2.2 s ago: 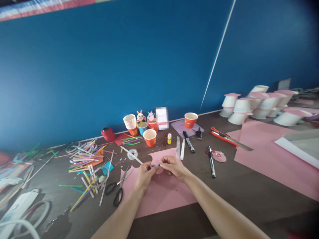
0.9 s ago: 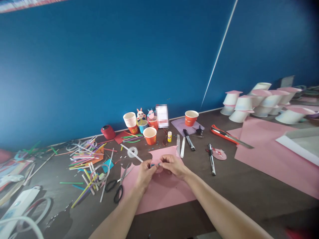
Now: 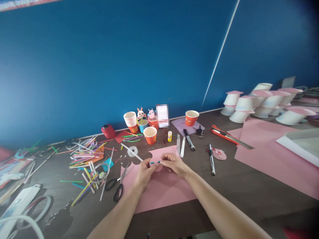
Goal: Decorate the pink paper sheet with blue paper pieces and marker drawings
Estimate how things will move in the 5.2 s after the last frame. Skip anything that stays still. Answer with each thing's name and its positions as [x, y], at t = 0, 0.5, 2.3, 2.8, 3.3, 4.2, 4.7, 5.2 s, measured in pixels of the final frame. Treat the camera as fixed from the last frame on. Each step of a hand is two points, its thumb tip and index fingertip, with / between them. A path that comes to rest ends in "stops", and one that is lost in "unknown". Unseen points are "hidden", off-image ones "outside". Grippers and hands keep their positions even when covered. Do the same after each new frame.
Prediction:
left hand: [159, 163]/[158, 165] [157, 164]/[149, 152] unknown
right hand: [160, 161]/[163, 163] [163, 156]/[164, 158] [178, 145]/[178, 146] stops

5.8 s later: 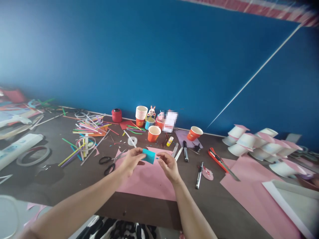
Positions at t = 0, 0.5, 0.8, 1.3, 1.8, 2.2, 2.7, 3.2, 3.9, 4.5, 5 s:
folded blue paper piece: [149, 156] [151, 161] [150, 161] [151, 161] [150, 161] [151, 161] stops
left hand: [147, 154]/[147, 154] [153, 160]/[150, 159] [150, 157]/[151, 156] [149, 156]/[150, 157] [150, 158]/[150, 155] [151, 159]/[150, 159] [150, 156]/[150, 159] [150, 156]/[150, 161] [150, 156]/[150, 160] [151, 159]/[150, 160] unknown
right hand: [159, 159]/[157, 156] [156, 158]/[156, 160] [154, 158]/[154, 157] [155, 159]/[152, 159] [153, 159]/[153, 159] [154, 158]/[154, 160] [154, 159]/[153, 159] [155, 157]/[155, 163] [156, 156]/[157, 164] [152, 159]/[153, 162] [153, 159]/[154, 162]

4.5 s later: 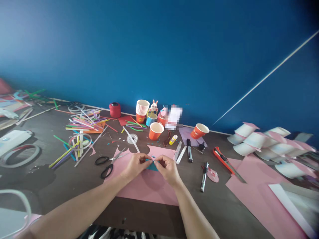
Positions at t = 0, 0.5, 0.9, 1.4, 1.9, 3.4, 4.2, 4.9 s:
folded blue paper piece: [152, 165] [152, 165] [152, 164] [152, 166] [152, 168] [150, 167] [146, 160] [106, 129]
right hand: [155, 161]/[155, 164] [155, 161]/[156, 164] [156, 160]/[157, 164] [155, 161]/[157, 166] [155, 164]/[156, 166] [155, 162]/[157, 166] [154, 164]/[155, 166] [114, 175]/[111, 168]

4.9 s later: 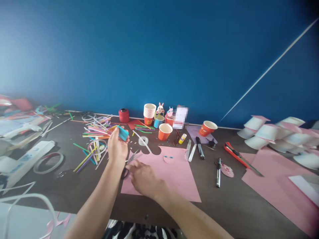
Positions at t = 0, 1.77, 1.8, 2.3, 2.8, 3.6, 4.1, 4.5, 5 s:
folded blue paper piece: [123, 133] [135, 158] [137, 156] [141, 143] [126, 152] [149, 147] [143, 144] [143, 145] [146, 145]
black-handled scissors: [128, 163] [140, 172] [141, 172] [149, 180] [167, 164] [159, 151] [160, 160] [160, 161] [162, 160]
long white strip: [143, 141] [143, 141] [143, 141] [139, 135] [134, 136] [125, 139] stops
left hand: [120, 128]/[122, 129] [137, 151]/[137, 151] [139, 148]/[139, 149] [142, 137]/[143, 139] [129, 144]/[127, 143] [149, 139]/[151, 141] [141, 138]/[143, 139] [141, 139]/[143, 139] [146, 140]/[147, 140]
right hand: [132, 175]/[129, 169] [146, 176]/[151, 176] [146, 176]/[151, 176] [162, 183]/[161, 185] [171, 165]/[170, 169] [168, 148]/[156, 156] [165, 162]/[159, 170] [163, 162]/[158, 171] [166, 158]/[160, 168]

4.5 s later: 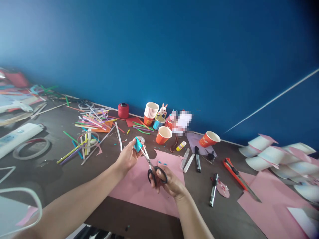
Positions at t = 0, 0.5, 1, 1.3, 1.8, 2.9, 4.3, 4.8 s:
folded blue paper piece: [138, 145] [141, 147] [143, 150] [143, 149] [143, 149] [143, 149] [142, 149] [130, 137]
black-handled scissors: [153, 168] [156, 167] [157, 166] [157, 165] [157, 165] [157, 166] [157, 162] [136, 177]
left hand: [136, 139]/[139, 140] [142, 142]/[143, 142] [147, 148]/[148, 145] [147, 147]/[147, 145] [147, 147]/[148, 145] [146, 147]/[147, 146] [146, 145]/[146, 145] [135, 134]/[133, 135]
right hand: [157, 170]/[150, 177] [160, 166]/[152, 175] [162, 164]/[153, 173] [161, 164]/[152, 173] [162, 164]/[153, 172] [159, 166]/[154, 173] [156, 164]/[154, 169] [141, 183]/[143, 179]

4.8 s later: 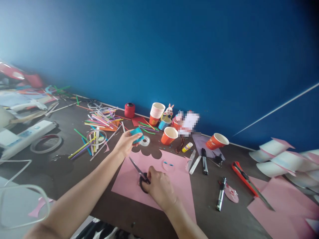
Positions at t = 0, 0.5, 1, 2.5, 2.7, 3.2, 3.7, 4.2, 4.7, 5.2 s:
folded blue paper piece: [137, 135] [148, 151] [142, 145] [139, 145] stops
small blue paper strip: hidden hidden [163, 155] [160, 157] [160, 157] [159, 158] [160, 161] [161, 160] [161, 159] [157, 161]
left hand: [142, 134]/[139, 135] [155, 151]/[152, 152] [146, 149]/[146, 146] [161, 159]/[160, 163] [160, 160]/[161, 163] [159, 159]/[158, 165] [160, 164]/[159, 164] [158, 158]/[161, 160] [158, 157]/[159, 156] [159, 157]/[155, 158]
right hand: [146, 182]/[149, 178] [155, 163]/[155, 164] [161, 160]/[163, 166] [162, 160]/[161, 161] [161, 160]/[161, 160] [161, 160]/[162, 160] [163, 159]/[162, 161] [167, 158]/[164, 163] [161, 161]/[163, 169] [159, 162]/[159, 166]

